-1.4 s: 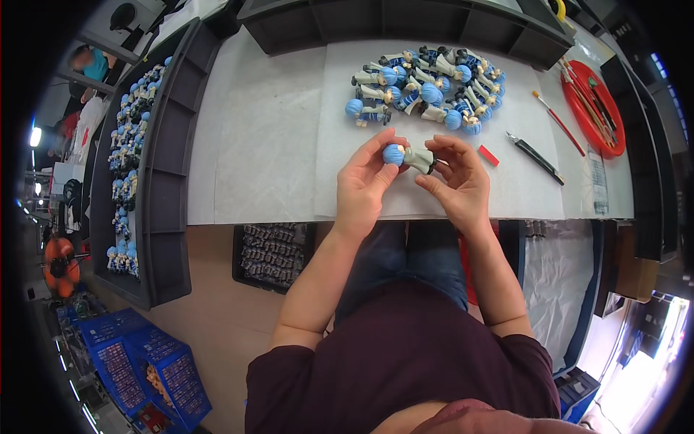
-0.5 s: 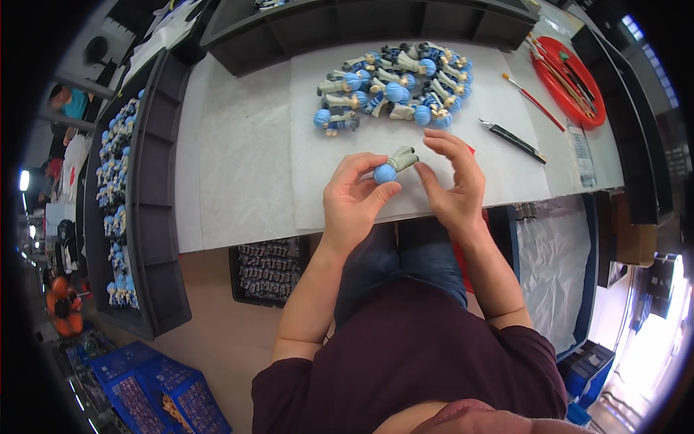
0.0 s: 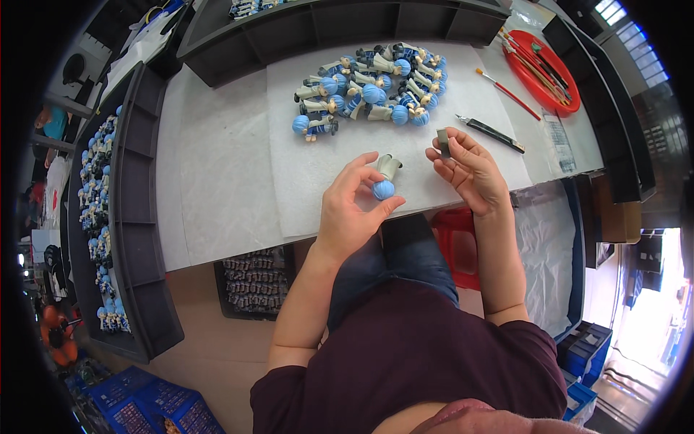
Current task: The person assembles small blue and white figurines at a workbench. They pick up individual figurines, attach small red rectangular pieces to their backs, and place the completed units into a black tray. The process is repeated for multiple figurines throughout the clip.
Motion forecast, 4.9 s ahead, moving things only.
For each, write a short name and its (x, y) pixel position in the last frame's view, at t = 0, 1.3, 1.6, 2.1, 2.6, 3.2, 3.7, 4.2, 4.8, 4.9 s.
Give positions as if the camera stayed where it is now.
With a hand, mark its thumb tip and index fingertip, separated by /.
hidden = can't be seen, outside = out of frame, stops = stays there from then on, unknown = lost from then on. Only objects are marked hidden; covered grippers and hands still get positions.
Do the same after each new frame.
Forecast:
blue-haired figurine: (386, 177) (394, 179) (392, 179) (393, 181) (391, 177) (395, 184) (562, 201) (517, 197) hidden hidden
small red rectangular block: (444, 143) (418, 164) (406, 163) (412, 159) (418, 150) (430, 149) stops
left hand: (399, 201)/(380, 179) (405, 201)/(391, 187) (405, 201)/(391, 186) (405, 200)/(392, 186) (401, 198)/(391, 182) (379, 195)/(358, 145) (378, 192)/(361, 149) (378, 191)/(368, 157) (386, 189)/(384, 163) (386, 188)/(384, 163)
right hand: (453, 140)/(442, 132) (409, 163)/(416, 154) (406, 158)/(413, 152) (419, 157)/(421, 153) (424, 147)/(430, 138) (416, 192)/(414, 173) (562, 207)/(563, 205) (519, 197)/(521, 195) (417, 114)/(417, 83) (394, 110)/(389, 78)

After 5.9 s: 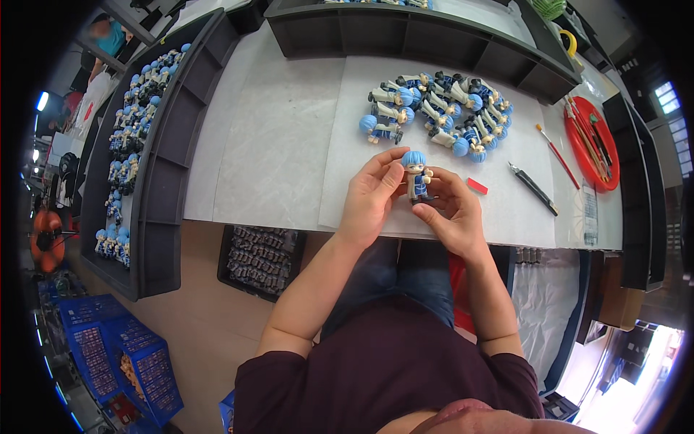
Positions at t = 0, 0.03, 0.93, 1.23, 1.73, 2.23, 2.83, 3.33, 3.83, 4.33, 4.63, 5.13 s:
blue-haired figurine: (415, 177) (415, 177) (413, 178) (413, 179) (414, 175) (416, 176) (413, 177) (602, 244) (541, 255) hidden hidden hidden
left hand: (399, 165)/(408, 148) (398, 165)/(407, 149) (391, 163)/(403, 153) (394, 163)/(406, 151) (397, 173)/(401, 151) (406, 180)/(405, 152) (399, 185)/(400, 150) (388, 178)/(393, 152) (384, 178)/(390, 157) (392, 182)/(398, 163) (406, 187)/(413, 170) (414, 187)/(422, 174)
right hand: (415, 207)/(426, 168) (415, 207)/(425, 168) (412, 208)/(423, 168) (412, 210)/(423, 168) (420, 203)/(433, 161) (422, 200)/(439, 161) (422, 196)/(435, 167) (590, 253)/(599, 253) (542, 259)/(545, 260) (554, 256)/(556, 259) (586, 234)/(597, 236) (489, 160)/(498, 139)

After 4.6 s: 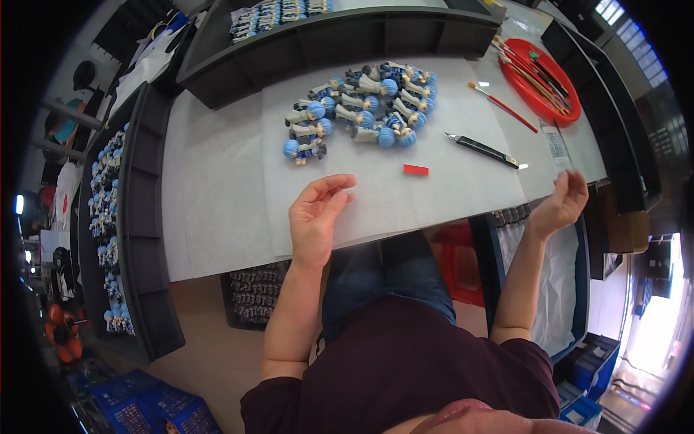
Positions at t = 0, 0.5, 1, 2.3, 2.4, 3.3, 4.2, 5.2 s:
blue-haired figurine: (400, 128) (400, 128) (356, 192) (341, 183) (341, 183) (351, 188) (347, 185) (356, 196)
left hand: (342, 196)/(343, 178) (350, 194)/(353, 178) (333, 184)/(346, 165) (314, 178)/(324, 165) (315, 179)/(324, 165) (332, 184)/(334, 162) (333, 192)/(329, 165) (358, 198)/(347, 172)
right hand: (557, 175)/(570, 172) (420, 139)/(421, 114) (370, 187)/(359, 158) (355, 207)/(354, 169) (356, 207)/(354, 169) (360, 208)/(362, 165) (361, 200)/(361, 165) (417, 167)/(416, 154)

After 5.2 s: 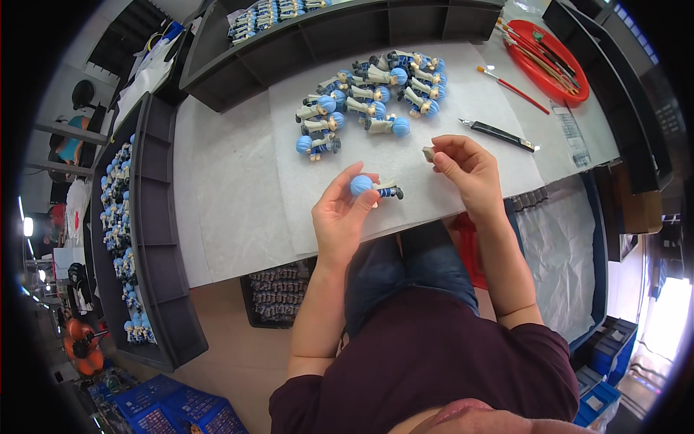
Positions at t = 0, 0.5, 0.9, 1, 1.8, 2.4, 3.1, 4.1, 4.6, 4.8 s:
small red rectangular block: (429, 154) (425, 164) (402, 174) (408, 168) (443, 156) (429, 158) (406, 173) (441, 145) stops
left hand: (376, 191)/(363, 165) (378, 193)/(371, 166) (379, 194)/(372, 170) (378, 193)/(372, 169) (373, 195)/(368, 166) (379, 192)/(372, 167) (379, 188)/(372, 165) (367, 199)/(358, 167) (363, 197)/(348, 159) (362, 197)/(344, 162)
right hand: (434, 157)/(432, 143) (427, 166)/(426, 153) (403, 172)/(400, 159) (406, 170)/(404, 155) (437, 149)/(436, 137) (428, 163)/(428, 149) (408, 168)/(409, 149) (389, 194)/(388, 160) (389, 200)/(389, 157) (388, 201)/(388, 161)

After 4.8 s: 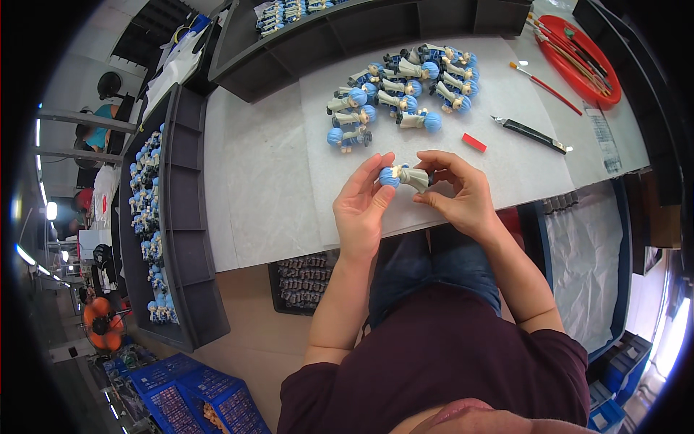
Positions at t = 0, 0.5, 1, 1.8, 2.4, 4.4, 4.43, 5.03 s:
blue-haired figurine: (403, 177) (488, 155) (583, 198) hidden hidden hidden hidden hidden
blue-haired figurine: (348, 137) (348, 137) (348, 137) (348, 137) (358, 134) (417, 180) stops
small red rectangular block: (474, 142) (474, 142) (474, 142) (474, 142) hidden (474, 133) (474, 134) (455, 169)
left hand: (392, 190)/(376, 154) (379, 186)/(369, 154) (378, 183)/(372, 156) (406, 187)/(404, 164) (393, 177)/(402, 191) (426, 195)/(407, 175) (427, 197)/(409, 177) (426, 201)/(415, 175)
right hand: (418, 196)/(420, 155) (510, 170)/(520, 151) (586, 201)/(590, 204) (621, 169)/(629, 171) (386, 144)/(374, 132) (480, 146)/(482, 130) (480, 144)/(480, 130) (459, 165)/(456, 152)

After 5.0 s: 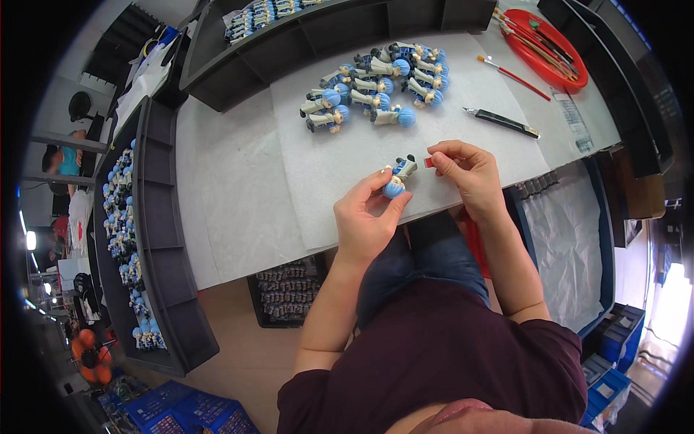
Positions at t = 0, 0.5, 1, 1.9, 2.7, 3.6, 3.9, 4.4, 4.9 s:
small red rectangular block: (430, 162) (411, 165) (414, 165) hidden hidden hidden hidden hidden hidden
right hand: (435, 158)/(430, 146) (412, 166)/(411, 145) (416, 163)/(418, 151) (416, 168)/(424, 163) (419, 168)/(424, 165) (413, 162)/(425, 160) (419, 166)/(428, 165) (414, 164)/(427, 164) (415, 162)/(425, 163)

